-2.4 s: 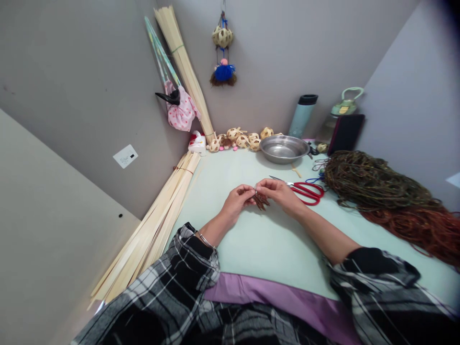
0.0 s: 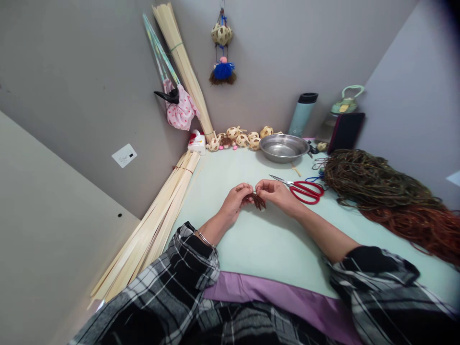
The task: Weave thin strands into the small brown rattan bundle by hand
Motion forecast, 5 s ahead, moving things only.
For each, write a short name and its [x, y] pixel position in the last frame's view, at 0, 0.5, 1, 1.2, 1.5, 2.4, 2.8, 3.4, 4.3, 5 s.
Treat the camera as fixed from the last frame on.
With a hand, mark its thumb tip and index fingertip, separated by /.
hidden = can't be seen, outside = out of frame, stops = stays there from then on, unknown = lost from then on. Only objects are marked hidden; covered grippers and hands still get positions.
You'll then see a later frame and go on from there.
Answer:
right hand: [256, 195]/[258, 194] [256, 196]/[257, 196] [256, 195]/[257, 196] [255, 195]/[257, 196] [258, 192]/[259, 193] [257, 192]/[259, 193] [257, 193]/[259, 194] [258, 189]/[259, 190] [256, 184]/[256, 189] [253, 189]/[255, 188]

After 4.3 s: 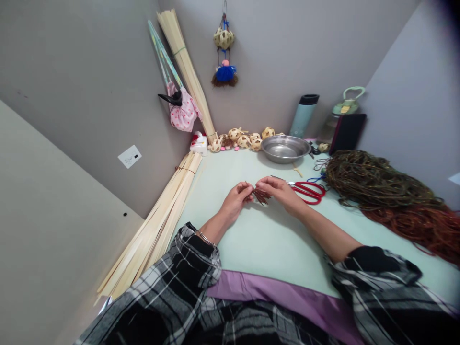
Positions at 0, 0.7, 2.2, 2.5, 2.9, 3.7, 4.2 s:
small brown rattan bundle: [261, 196] [263, 199] [253, 203] [251, 203] [249, 201] [252, 198] [253, 201]
right hand: [258, 184]/[258, 189] [255, 189]/[257, 188] [256, 188]/[260, 193] [256, 191]/[257, 191] stops

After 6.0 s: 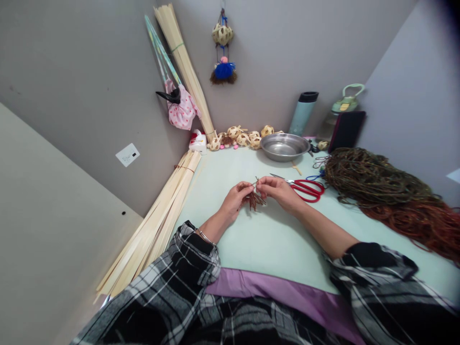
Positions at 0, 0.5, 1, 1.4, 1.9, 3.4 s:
right hand: [256, 187]/[257, 189] [256, 189]/[257, 189] [256, 188]/[257, 189] [256, 190]/[257, 191] [256, 190]/[257, 191] [262, 176]/[260, 177]

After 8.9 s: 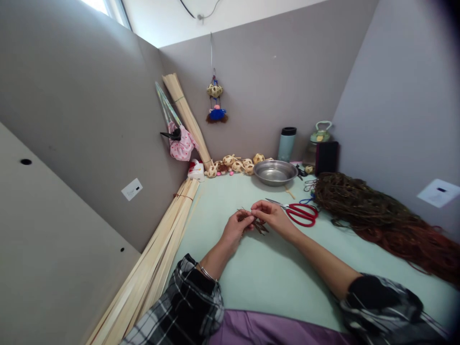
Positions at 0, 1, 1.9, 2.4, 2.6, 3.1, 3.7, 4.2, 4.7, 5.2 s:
right hand: [251, 211]/[252, 212] [249, 213]/[254, 223] [250, 212]/[259, 223] [251, 217]/[253, 219] [252, 219]/[253, 220] [250, 216]/[253, 220] [253, 213]/[251, 214] [255, 217]/[248, 221] [254, 207]/[255, 217] [252, 213]/[254, 218]

